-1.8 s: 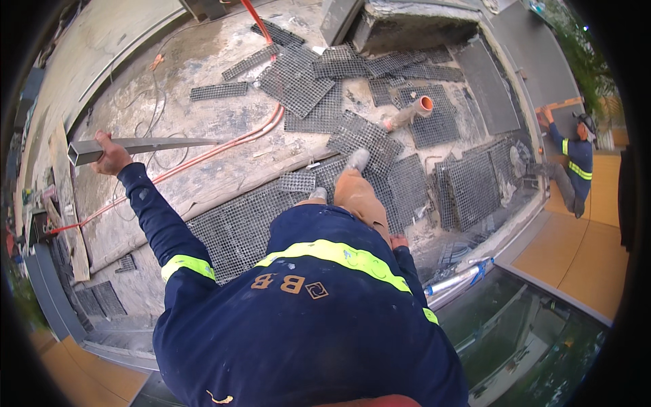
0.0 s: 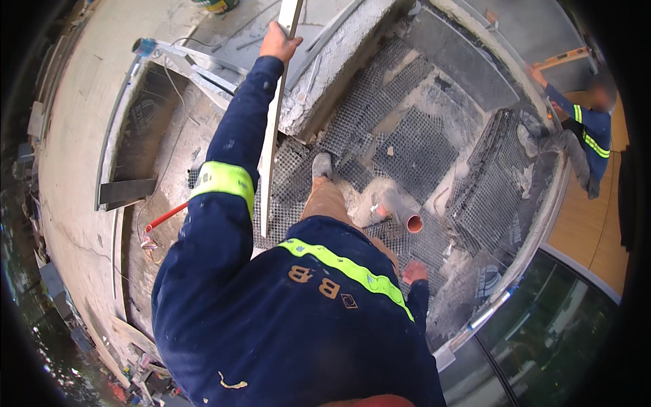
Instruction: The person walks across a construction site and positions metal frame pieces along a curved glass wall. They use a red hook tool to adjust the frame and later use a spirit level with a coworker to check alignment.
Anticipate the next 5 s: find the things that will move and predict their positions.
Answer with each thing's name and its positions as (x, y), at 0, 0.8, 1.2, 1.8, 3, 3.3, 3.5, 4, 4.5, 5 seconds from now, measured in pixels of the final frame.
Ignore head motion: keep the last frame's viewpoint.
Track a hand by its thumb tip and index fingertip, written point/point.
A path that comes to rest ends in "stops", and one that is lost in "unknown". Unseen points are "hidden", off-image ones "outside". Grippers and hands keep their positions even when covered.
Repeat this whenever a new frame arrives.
long silver square metal tube: (276, 107) (284, 97) stops
left hand: (299, 40)/(279, 31) (284, 63)/(273, 55) (289, 108)/(290, 90) (288, 104)/(285, 89) (305, 133)/(294, 114) (300, 144)/(295, 123) (299, 133)/(291, 121) (315, 131)/(304, 131) (369, 82)/(363, 82) (473, 87)/(469, 84)
right hand: (410, 267)/(412, 267) (383, 291)/(380, 293) (498, 208)/(494, 209) (445, 243)/(441, 244) (462, 252)/(461, 251) (465, 245)/(460, 243) (452, 243)/(453, 241) (412, 256)/(407, 259) (421, 238)/(416, 241) (458, 238)/(458, 242)

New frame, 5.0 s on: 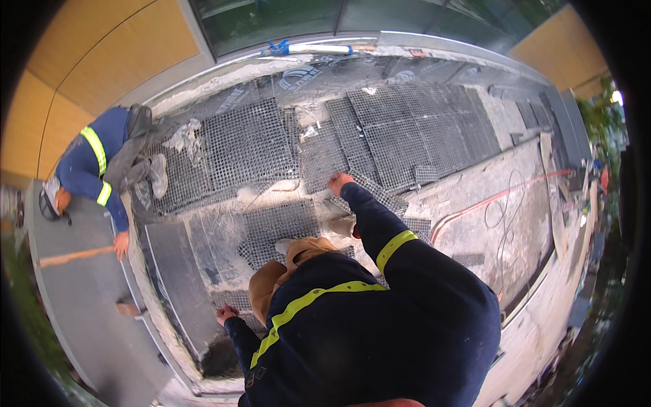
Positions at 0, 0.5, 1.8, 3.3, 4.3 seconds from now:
left hand: (223, 302)/(225, 307) (214, 296)/(216, 299) (231, 326)/(240, 328) (177, 339)/(185, 335) (188, 337)/(197, 335)
right hand: (331, 188)/(331, 182) (348, 245)/(349, 249) (279, 179)/(281, 180) (149, 243)/(154, 239) (125, 225)/(128, 225)

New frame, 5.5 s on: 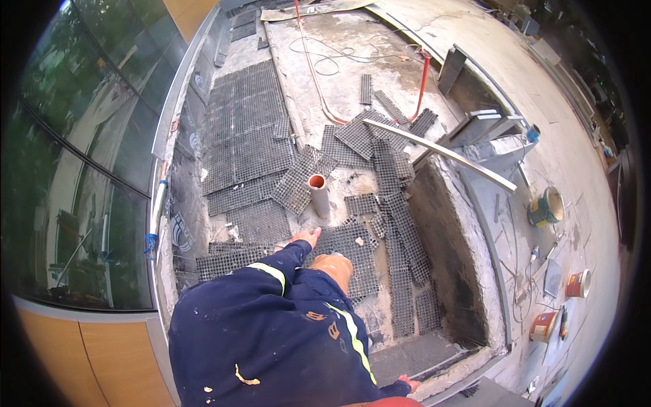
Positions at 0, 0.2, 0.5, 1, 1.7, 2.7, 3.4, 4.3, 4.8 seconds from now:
left hand: (317, 229)/(308, 234) (298, 210)/(291, 217) (283, 208)/(277, 214) (277, 235)/(272, 236) (387, 215)/(384, 214) (449, 359)/(442, 353) (445, 374)/(446, 366) (448, 363)/(447, 357) (448, 367)/(446, 362)
right hand: (421, 383)/(408, 378) (417, 353)/(406, 352) (415, 336)/(407, 339) (403, 336)/(401, 338) (334, 361)/(331, 359) (337, 402)/(338, 394) outside/(342, 398) stops

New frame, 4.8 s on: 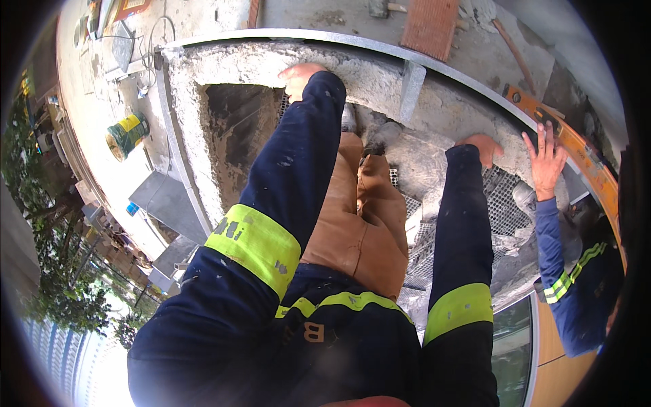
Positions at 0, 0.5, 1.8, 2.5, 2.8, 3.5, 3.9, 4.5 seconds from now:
right hand: (500, 134)/(483, 143) (503, 140)/(485, 148) (497, 156)/(480, 160) stops

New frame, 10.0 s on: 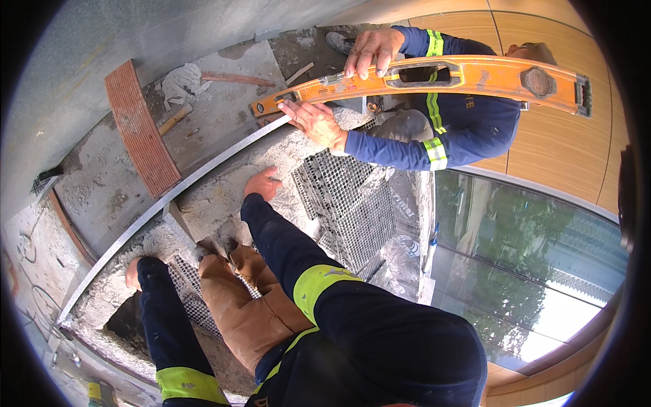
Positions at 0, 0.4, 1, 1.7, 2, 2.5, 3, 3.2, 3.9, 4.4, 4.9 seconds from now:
left hand: (127, 252)/(130, 260) (128, 253)/(131, 261) (127, 254)/(129, 262) (129, 265)/(131, 275) (131, 268)/(133, 277) (131, 269)/(133, 279) (131, 270)/(134, 282) (129, 270)/(132, 281) (129, 259)/(130, 270) stops

